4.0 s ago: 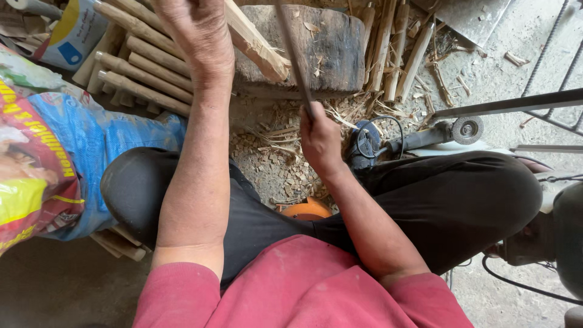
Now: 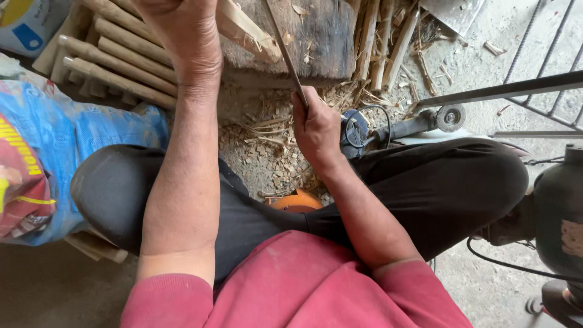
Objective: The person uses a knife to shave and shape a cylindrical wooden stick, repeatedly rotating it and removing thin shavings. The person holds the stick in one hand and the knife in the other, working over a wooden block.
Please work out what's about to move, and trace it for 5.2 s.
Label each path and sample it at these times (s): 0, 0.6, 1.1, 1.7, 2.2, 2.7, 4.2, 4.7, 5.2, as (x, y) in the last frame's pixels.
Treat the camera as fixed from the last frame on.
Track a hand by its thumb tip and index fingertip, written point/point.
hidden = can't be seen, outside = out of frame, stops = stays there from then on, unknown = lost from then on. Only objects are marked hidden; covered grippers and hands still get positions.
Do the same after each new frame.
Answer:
wooden stick with metal ferrule: hidden hidden (253, 26) (250, 18) (245, 20) (250, 30) (265, 13) (252, 34) (241, 22)
large knife with red handle: (287, 59) (293, 62) (335, 37) (278, 44) (277, 45) (285, 42) (340, 56) (306, 64) (302, 44)
right hand: (295, 93)/(298, 99) (289, 89)/(285, 101) (323, 94)/(311, 100) (294, 112)/(288, 117) (295, 120)/(293, 111) (303, 127)/(301, 121) (323, 119)/(323, 116) (305, 112)/(295, 114) (307, 117)/(304, 113)

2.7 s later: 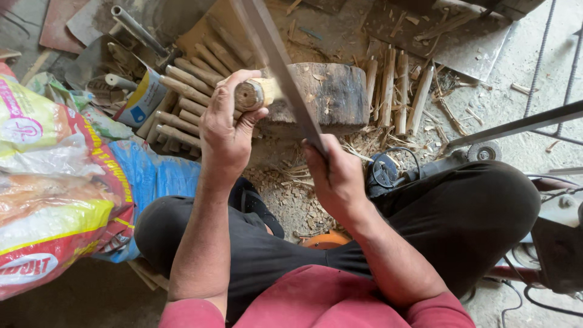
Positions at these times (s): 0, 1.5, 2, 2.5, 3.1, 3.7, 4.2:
wooden stick with metal ferrule: (266, 91) (275, 80) (267, 93) (262, 88) (262, 94) (274, 98) (273, 104)
large knife with red handle: (293, 97) (330, 99) (311, 110) (308, 97) (292, 100) (308, 102) (296, 100)
left hand: (268, 106)/(250, 73) (273, 99)/(257, 68) (270, 97)/(244, 64) (251, 100)/(238, 67) (271, 113)/(251, 78) (281, 110)/(256, 71) (285, 115)/(263, 79)
right hand: (312, 153)/(310, 149) (323, 144)/(324, 142) (314, 143)/(307, 146) (317, 147)/(315, 145) (307, 151)/(307, 149) (313, 148)/(314, 147) (306, 145)/(307, 140)

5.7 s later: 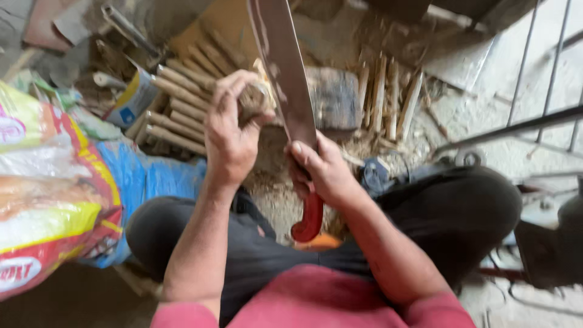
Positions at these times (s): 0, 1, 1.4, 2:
wooden stick with metal ferrule: (262, 98) (270, 95) (263, 102) (267, 87)
large knife with red handle: (297, 109) (299, 99) (299, 107) (336, 105)
left hand: (275, 97)/(255, 65) (272, 108)/(250, 76) (270, 108)/(246, 79) (276, 106)/(251, 75)
right hand: (295, 140)/(292, 135) (305, 141)/(308, 137) (307, 150)/(307, 144) (312, 147)/(310, 142)

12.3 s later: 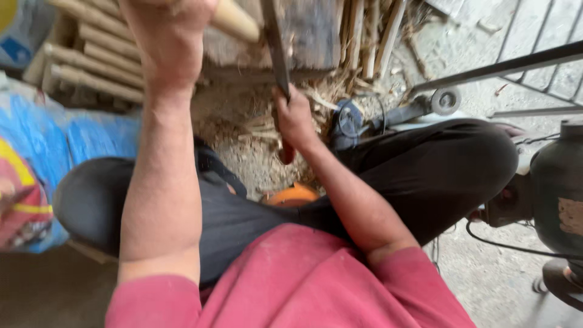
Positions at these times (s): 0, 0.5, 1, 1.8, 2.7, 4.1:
wooden stick with metal ferrule: hidden (216, 14) (216, 15) (212, 21) (210, 35) (199, 23)
large knife with red handle: (279, 59) (316, 45) (310, 44) (276, 54) (281, 44) (264, 41)
right hand: (275, 89)/(271, 100) (305, 82)/(299, 85) (298, 79)/(293, 87) (277, 80)/(275, 88) (287, 80)/(280, 85) (269, 108)/(280, 94)

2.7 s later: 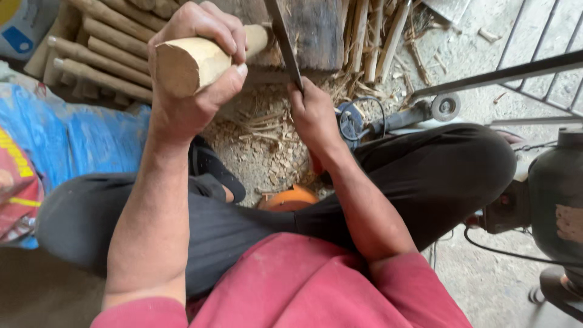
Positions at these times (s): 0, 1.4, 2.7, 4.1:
wooden stick with metal ferrule: (221, 52) (211, 39) (225, 48) (246, 110)
large knife with red handle: (289, 56) (271, 52) (288, 59) (278, 64)
left hand: (244, 73)/(229, 62) (232, 17)/(207, 23) (265, 36)/(239, 31) (240, 55)/(259, 85)
right hand: (293, 92)/(286, 96) (274, 118)/(285, 104) (292, 105)/(291, 94) (281, 104)/(288, 105)

